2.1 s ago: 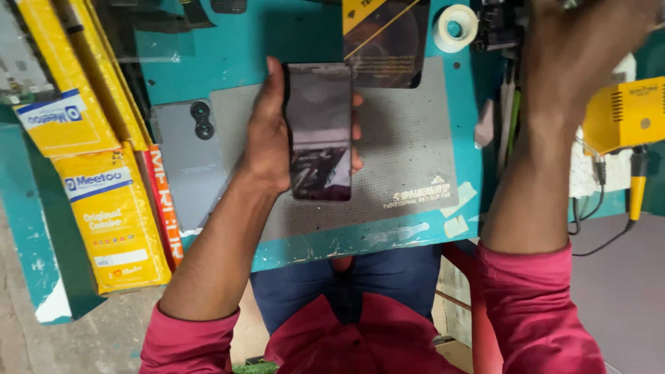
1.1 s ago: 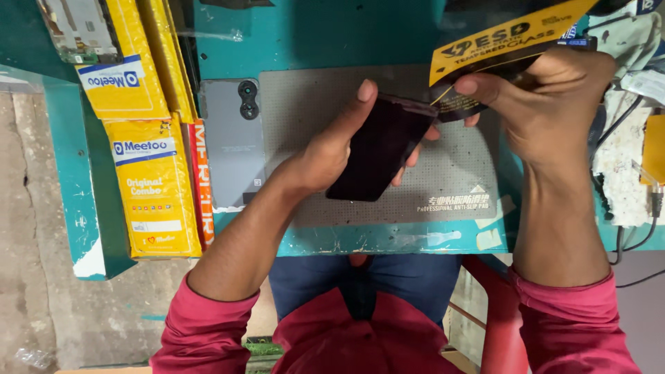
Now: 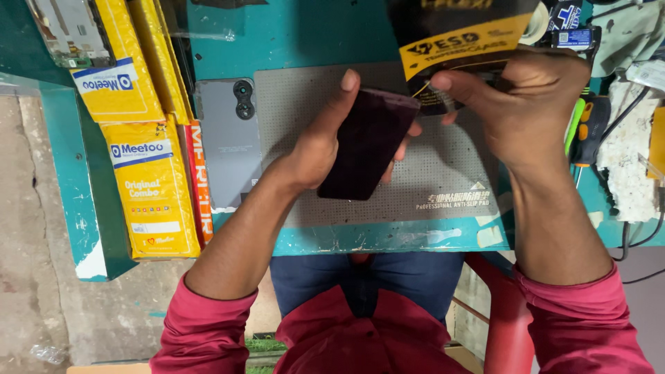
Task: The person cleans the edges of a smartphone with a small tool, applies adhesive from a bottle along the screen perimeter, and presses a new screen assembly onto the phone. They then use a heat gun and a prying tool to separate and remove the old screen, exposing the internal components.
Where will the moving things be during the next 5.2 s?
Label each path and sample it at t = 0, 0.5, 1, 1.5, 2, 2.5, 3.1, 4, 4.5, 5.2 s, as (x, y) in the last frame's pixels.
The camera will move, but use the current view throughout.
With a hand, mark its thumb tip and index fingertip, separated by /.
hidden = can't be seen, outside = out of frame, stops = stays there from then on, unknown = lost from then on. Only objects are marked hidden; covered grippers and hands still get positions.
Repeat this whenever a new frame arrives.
black smartphone: (367, 143) (373, 148) (388, 145) (381, 146) (374, 143) (376, 142) (381, 146) (363, 134) (351, 113) (327, 96)
black and yellow tempered glass sheet: (462, 44) (488, 46) (535, 133) (542, 111) (520, 90) (508, 73) (502, 96) (480, 31) (430, 57) (405, 70)
left hand: (341, 69)/(412, 131) (357, 85)/(421, 139) (363, 119)/(417, 148) (352, 111)/(418, 142) (334, 98)/(421, 130) (346, 82)/(418, 123) (374, 99)/(416, 145) (329, 45)/(404, 95) (296, 47)/(361, 38) (265, 33)/(340, 41)
right hand: (439, 69)/(450, 63) (450, 100)/(461, 79) (470, 127)/(468, 102) (442, 111)/(455, 96) (431, 103)/(449, 93) (435, 97)/(452, 72) (434, 107)/(443, 95) (421, 99)/(430, 85) (394, 127)/(399, 114) (380, 143)/(385, 132)

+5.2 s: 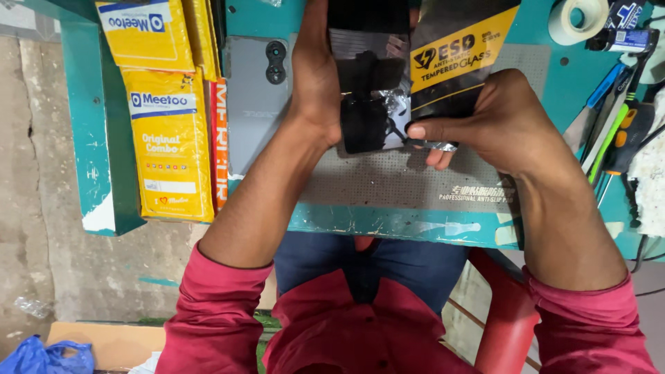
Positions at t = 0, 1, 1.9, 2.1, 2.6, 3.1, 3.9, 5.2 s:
black smartphone: (371, 71) (342, 53) (346, 57) (344, 55) (354, 64) (353, 61) (331, 41) (334, 28)
black and yellow tempered glass sheet: (457, 54) (466, 47) (438, 67) (437, 65) (432, 77) (441, 79) (409, 11) (409, 11)
left hand: outside/(396, 12) outside outside outside/(355, 2) outside/(370, 11) (292, 8)/outside (257, 6)/outside outside
right hand: (416, 129)/(422, 119) (410, 108)/(412, 93) (395, 133)/(401, 122) (392, 129)/(399, 118) (390, 144)/(398, 132) (391, 140)/(405, 128) (642, 6)/(653, 12) (502, 66)/(475, 29)

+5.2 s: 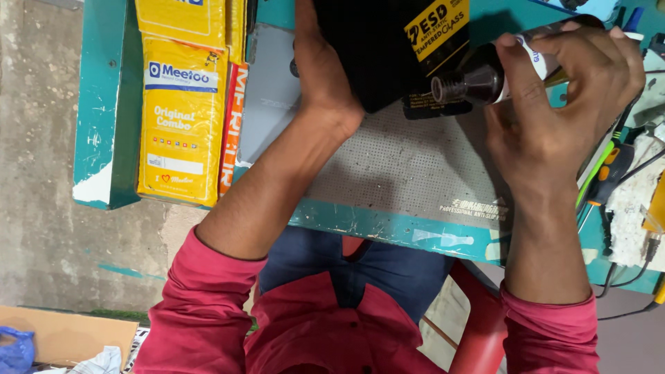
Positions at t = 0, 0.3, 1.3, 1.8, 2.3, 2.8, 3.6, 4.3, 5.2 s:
black smartphone: (369, 39) (372, 39) (374, 41) (370, 43) (362, 42) (372, 45) (379, 39) (382, 55) (392, 56)
black and yellow tempered glass sheet: (439, 29) (439, 29) (439, 29) (439, 29) (439, 29) (439, 29) (464, 40) (465, 62) (468, 78)
dark bottle with white label: (519, 64) (521, 65) (522, 71) (527, 68) (653, 46) (634, 38) (598, 25) stops
left hand: outside outside outside outside outside (309, 1)/outside outside outside/(409, 5) outside/(416, 9)
right hand: (521, 99)/(510, 61) (527, 90)/(497, 64) (527, 94)/(495, 69) (520, 107)/(519, 63) (597, 41)/(631, 34) (574, 18)/(610, 13) (472, 96)/(459, 92) (431, 127)/(427, 127) (422, 135)/(420, 139)

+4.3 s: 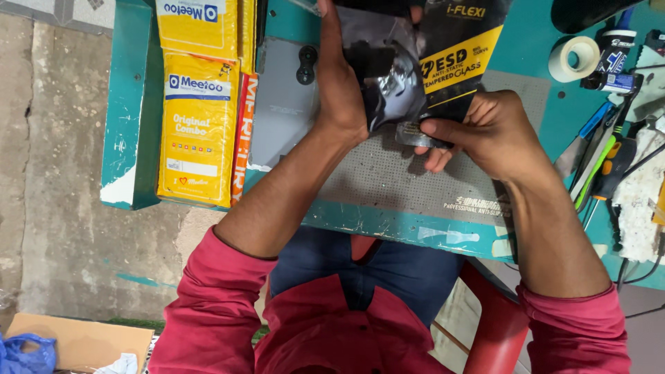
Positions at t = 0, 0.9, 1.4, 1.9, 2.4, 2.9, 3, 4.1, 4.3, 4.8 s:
black smartphone: (379, 57) (389, 58) (393, 60) (387, 64) (380, 59) (386, 62) (385, 63) (382, 66) (383, 66) (378, 64)
black and yellow tempered glass sheet: (457, 62) (461, 77) (461, 78) (458, 80) (455, 77) (452, 78) (451, 79) stops
left hand: (319, 8)/(402, 11) (342, 2)/(409, 15) (351, 7)/(416, 16) (343, 5)/(411, 20) (330, 10)/(397, 24) (344, 12)/(406, 24) (346, 14)/(406, 29) (341, 22)/(394, 33) (340, 23)/(392, 38) (328, 18)/(386, 33)
right hand: (428, 125)/(425, 125) (421, 133)/(419, 137) (422, 132)/(426, 139) (417, 131)/(420, 137) (416, 127)/(417, 134) (414, 126)/(417, 134) (413, 126)/(417, 136) (404, 124)/(410, 139) (403, 124)/(406, 135) (400, 121)/(406, 136)

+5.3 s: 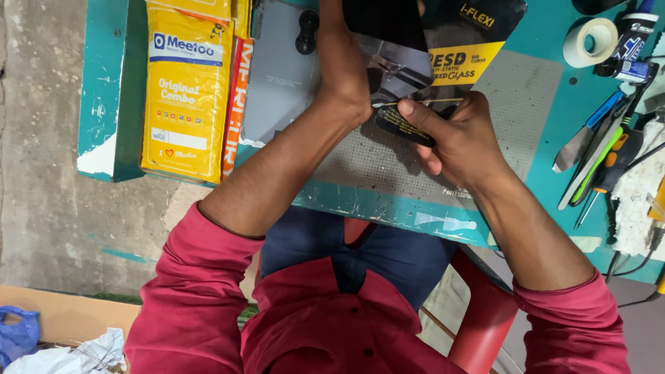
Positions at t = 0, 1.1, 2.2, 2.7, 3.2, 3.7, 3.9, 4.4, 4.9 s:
black smartphone: (387, 39) (389, 40) (452, 20) (463, 20) (467, 24) (467, 21) (468, 22) (463, 22) (458, 26)
black and yellow tempered glass sheet: (460, 64) (458, 77) (527, 31) (528, 34) (532, 39) (539, 49) (541, 50) (534, 50) (529, 53)
left hand: outside outside (419, 29)/(409, 46) (423, 24)/(425, 27) (422, 10)/(433, 10) outside/(427, 5) outside/(418, 10) outside outside/(408, 3)
right hand: (404, 105)/(410, 123) (396, 114)/(397, 119) (527, 48)/(495, 76) (541, 46)/(517, 62) (553, 47)/(511, 70) (565, 43)/(528, 97) (566, 44)/(529, 78) (560, 49)/(525, 81) (557, 51)/(521, 81)

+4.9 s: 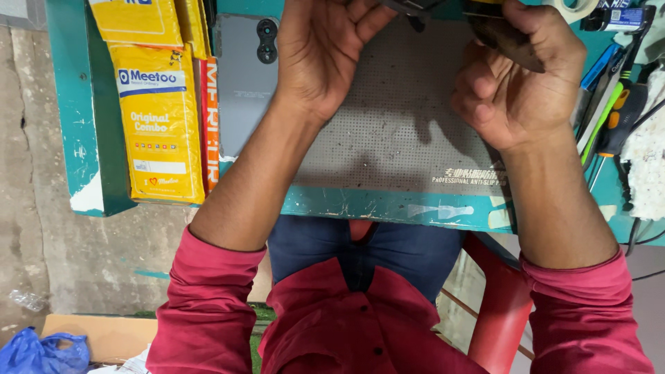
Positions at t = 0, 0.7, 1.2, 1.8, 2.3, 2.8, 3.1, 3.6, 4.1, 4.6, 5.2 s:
black smartphone: (410, 4) (398, 15) (389, 19) (385, 22) (376, 22) (393, 47) (404, 40) (411, 35) (414, 38) (410, 33) outside
black and yellow tempered glass sheet: (494, 19) (484, 30) (485, 34) (487, 44) (480, 43) (436, 60) stops
left hand: outside outside outside outside outside (368, 9)/(368, 14) (413, 42)/outside (412, 40)/outside (415, 40)/outside (403, 21)/(388, 8) (369, 9)/outside
right hand: (530, 10)/(492, 50) (523, 12)/(483, 52) (523, 10)/(483, 52) (524, 23)/(484, 38) (519, 23)/(482, 57) (494, 33)/(501, 23) (428, 119)/(439, 25) (432, 104)/(437, 37) (433, 95)/(437, 37) (447, 71)/(455, 15) (431, 76)/(496, 3)

